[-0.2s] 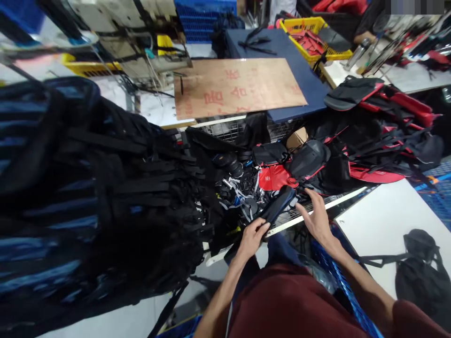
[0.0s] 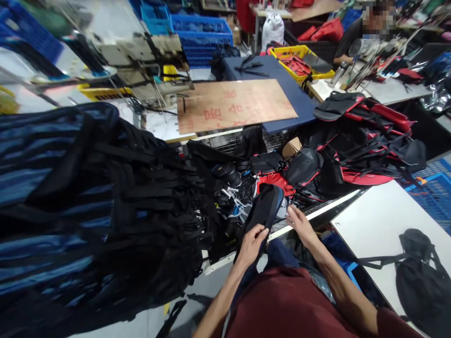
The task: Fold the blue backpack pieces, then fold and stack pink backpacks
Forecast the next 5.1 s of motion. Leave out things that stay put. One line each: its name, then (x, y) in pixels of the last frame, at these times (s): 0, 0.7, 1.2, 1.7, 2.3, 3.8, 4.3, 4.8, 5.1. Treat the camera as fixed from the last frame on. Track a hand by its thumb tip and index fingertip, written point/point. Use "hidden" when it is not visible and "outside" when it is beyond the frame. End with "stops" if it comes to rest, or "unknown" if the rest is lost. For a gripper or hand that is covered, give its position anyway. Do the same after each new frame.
blue backpack panel with black stripes: (264, 212) (276, 205) (283, 204) (258, 222) (244, 223) (254, 221) (264, 247) (268, 303) (248, 296)
left hand: (267, 229)/(266, 236) (272, 240)/(273, 236) (286, 245)/(281, 237) (259, 214)/(258, 215) (261, 231)/(255, 226) (243, 224)/(234, 220) (277, 273)/(261, 273) unknown
right hand: (290, 206)/(287, 205) (290, 209)/(282, 200) (306, 185)/(299, 183) (270, 234)/(262, 221) (269, 244)/(261, 234) (268, 245)/(257, 235) (276, 256)/(266, 233) (288, 280)/(285, 281) (274, 262)/(278, 260)

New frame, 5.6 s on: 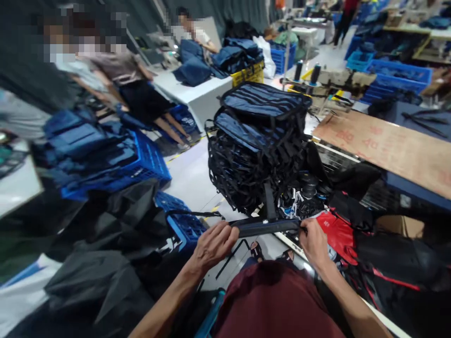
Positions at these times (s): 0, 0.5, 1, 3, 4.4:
blue backpack panel with black stripes: (266, 227) (175, 248) (131, 221) (234, 75) (184, 84)
left hand: (229, 233)/(238, 235) (222, 248)/(222, 246) (141, 228)/(147, 228) (214, 94)/(215, 88) (157, 165)/(161, 170)
right hand: (305, 230)/(300, 228) (267, 223)/(256, 214) (267, 176)/(276, 173) (272, 56)/(293, 46) (162, 130)/(167, 131)

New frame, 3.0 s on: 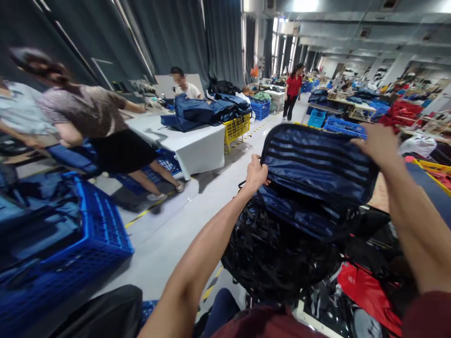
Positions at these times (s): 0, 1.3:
blue backpack panel with black stripes: (319, 164) (241, 164)
left hand: (265, 168)/(262, 161) (148, 254)/(149, 257)
right hand: (337, 142)/(349, 133) (184, 212)/(185, 208)

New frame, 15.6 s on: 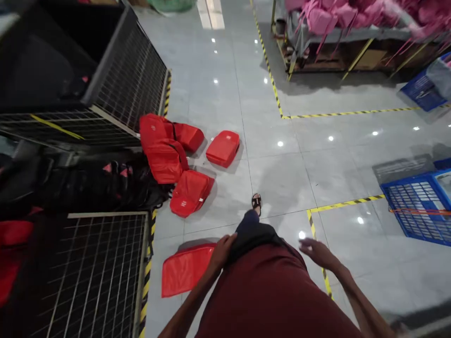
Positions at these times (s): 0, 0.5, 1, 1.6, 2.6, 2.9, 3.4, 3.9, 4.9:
left hand: (238, 225)/(235, 238) (253, 156)/(252, 164) (265, 87)/(266, 99) (248, 47)/(253, 60) (234, 8)/(237, 19) (234, 0)/(235, 13) outside outside outside
right hand: (300, 254)/(297, 250) (279, 158)/(278, 157) (275, 95)/(272, 93) (258, 50)/(258, 52) (236, 3)/(235, 3) outside outside outside outside

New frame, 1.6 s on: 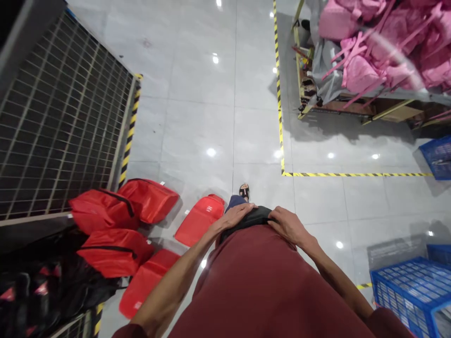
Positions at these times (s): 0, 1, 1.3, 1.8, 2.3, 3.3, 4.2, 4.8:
left hand: (253, 203)/(258, 208) (240, 86)/(244, 93) (244, 57)/(245, 69) (243, 20)/(249, 30) outside/(247, 10) outside outside outside
right hand: (270, 221)/(268, 221) (245, 81)/(244, 81) (258, 54)/(258, 53) (237, 3)/(236, 2) outside outside outside outside

